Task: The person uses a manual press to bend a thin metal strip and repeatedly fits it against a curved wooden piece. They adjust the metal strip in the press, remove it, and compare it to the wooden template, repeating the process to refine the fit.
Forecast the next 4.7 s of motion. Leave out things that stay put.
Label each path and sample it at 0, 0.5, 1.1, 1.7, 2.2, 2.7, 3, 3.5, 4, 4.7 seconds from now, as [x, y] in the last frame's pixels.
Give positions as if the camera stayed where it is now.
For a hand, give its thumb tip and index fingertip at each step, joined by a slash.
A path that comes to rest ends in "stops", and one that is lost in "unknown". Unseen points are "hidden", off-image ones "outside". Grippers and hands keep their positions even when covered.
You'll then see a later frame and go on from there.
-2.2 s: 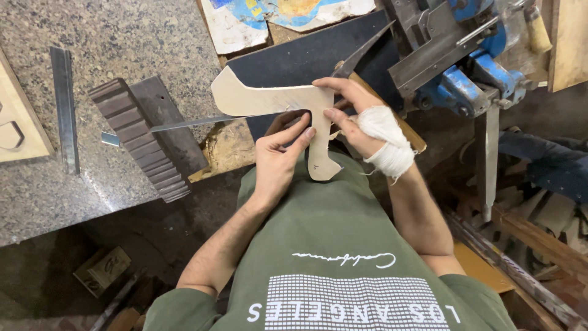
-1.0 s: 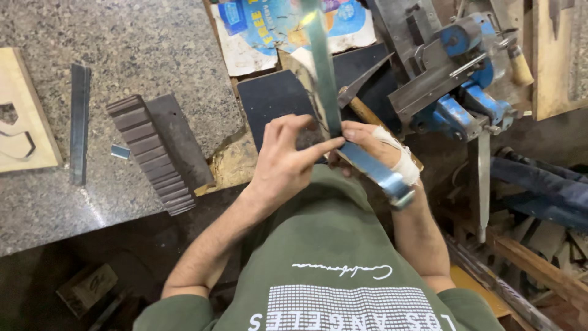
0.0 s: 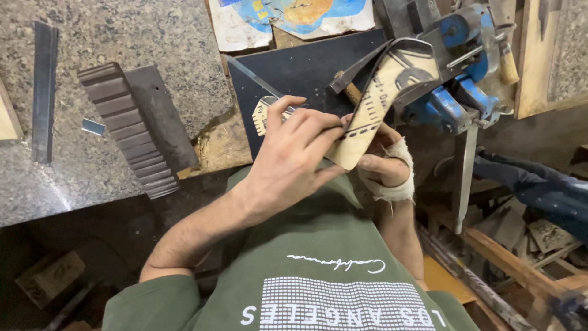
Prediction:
curved wooden template: [347, 152] [352, 166] [352, 171] [349, 175] [312, 125] [305, 93] [312, 81] [332, 86] [333, 87] [294, 87]
thin bent metal strip: [347, 124] [356, 140] [353, 153] [356, 153] [325, 102] [273, 169] [250, 161] [323, 104] [322, 105] [290, 100]
left hand: [339, 170]/[341, 130] [349, 189]/[344, 148] [342, 189]/[339, 151] [339, 185]/[341, 156] [296, 152]/[305, 125] [296, 94]/[310, 105] [299, 78]/[289, 58] [270, 141]/[264, 121] [252, 151]/[273, 127] [248, 138]/[258, 122]
right hand: [364, 165]/[353, 118] [373, 171]/[355, 145] [368, 178]/[349, 156] [367, 183]/[347, 158] [356, 138]/[396, 102] [332, 99]/[336, 65] [332, 97]/[346, 61] [337, 100]/[355, 74] [337, 104]/[355, 76] [302, 102]/[319, 74]

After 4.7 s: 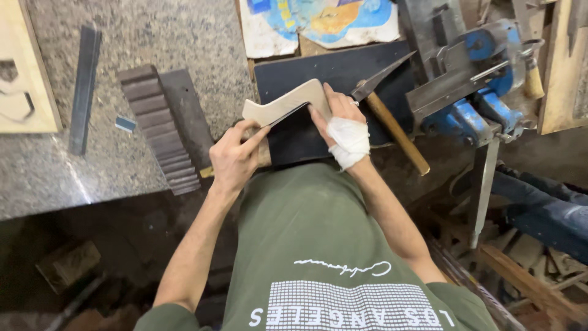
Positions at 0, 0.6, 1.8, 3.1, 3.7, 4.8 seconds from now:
curved wooden template: [306, 93] [294, 84] stops
thin bent metal strip: [300, 106] outside outside outside [278, 98] [288, 94]
long steel press lever: [484, 193] [471, 178] [455, 186] [466, 185] hidden [467, 167]
left hand: [258, 141]/[268, 126] [424, 19]/outside [430, 22]/[446, 3] [423, 30]/[454, 6] [265, 107]/[281, 96] [281, 100]/[276, 81]
right hand: [312, 108]/[329, 80] [463, 212]/[470, 218] [473, 226]/[481, 230] [479, 228]/[488, 231] [464, 162]/[481, 144] [299, 96]/[304, 60]

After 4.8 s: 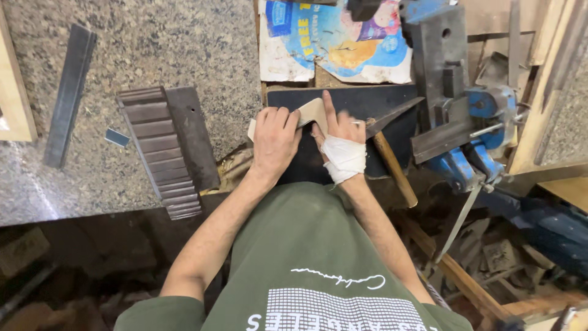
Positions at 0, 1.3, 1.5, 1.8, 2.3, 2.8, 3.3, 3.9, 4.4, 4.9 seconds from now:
thin bent metal strip: [306, 125] [311, 124] [312, 124] [324, 128] [550, 33] [516, 53] [508, 49] [505, 55] [571, 21] [332, 125]
long steel press lever: [459, 221] [459, 221] [459, 221] [459, 221] [450, 224] [443, 217] [443, 215] [444, 218] [444, 217] [449, 216]
left hand: [298, 130]/[297, 112] [263, 166]/[276, 144] [262, 165]/[277, 146] [264, 174]/[284, 154] [444, 90]/[471, 70] [438, 75]/[461, 67] [426, 73]/[453, 63] [431, 75]/[451, 68] [465, 81]/[482, 64] [270, 154]/[282, 144]
right hand: [315, 128]/[327, 95] [326, 123]/[319, 98] [325, 123]/[318, 97] [395, 156]/[429, 128] [442, 261]/[448, 262] [453, 259]/[460, 262] [450, 257]/[456, 260] [448, 258]/[453, 264] [441, 257]/[448, 255] [473, 184]/[487, 177]

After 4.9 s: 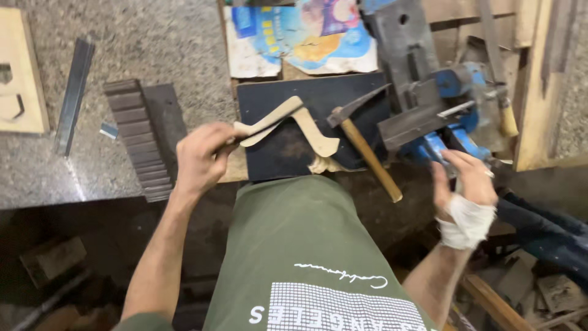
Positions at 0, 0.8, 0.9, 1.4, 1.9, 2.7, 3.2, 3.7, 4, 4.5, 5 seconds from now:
curved wooden template: [293, 105] [279, 110] [281, 113] [286, 117] [287, 115] [302, 118] stops
thin bent metal strip: [289, 113] [271, 116] [271, 118] [275, 121] [278, 122] [334, 80] [471, 17] [473, 36] [466, 41] [471, 35] [498, 9]
left hand: [234, 144]/[240, 131] [242, 148]/[236, 133] [240, 148]/[234, 132] [230, 154]/[238, 137] [230, 155]/[246, 136] [283, 132]/[301, 106] [397, 70]/[422, 48] [393, 67]/[420, 54] [394, 68]/[420, 55] [395, 66]/[413, 56] [422, 64]/[430, 54]
right hand: [435, 161]/[446, 151] [287, 113]/[273, 93] [289, 114]/[276, 96] [293, 119]/[281, 100] [293, 119]/[283, 99] [471, 205]/[507, 190] [470, 279]/[474, 277] [463, 261]/[469, 262] [461, 262]/[467, 264] [461, 264]/[467, 263] [444, 265]/[453, 264]

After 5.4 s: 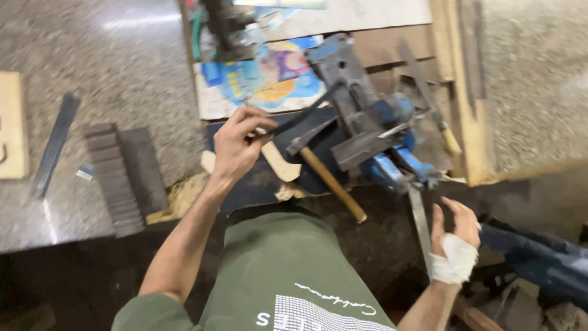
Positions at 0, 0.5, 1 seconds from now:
curved wooden template: [271, 154] [271, 154] [274, 125]
thin bent metal strip: [326, 95] [239, 142] [248, 142]
left hand: [271, 137]/[274, 124] [192, 181]/[192, 173] [217, 167]/[215, 154]
right hand: [436, 206]/[446, 199] [260, 174]/[257, 150] [276, 167]/[269, 143]

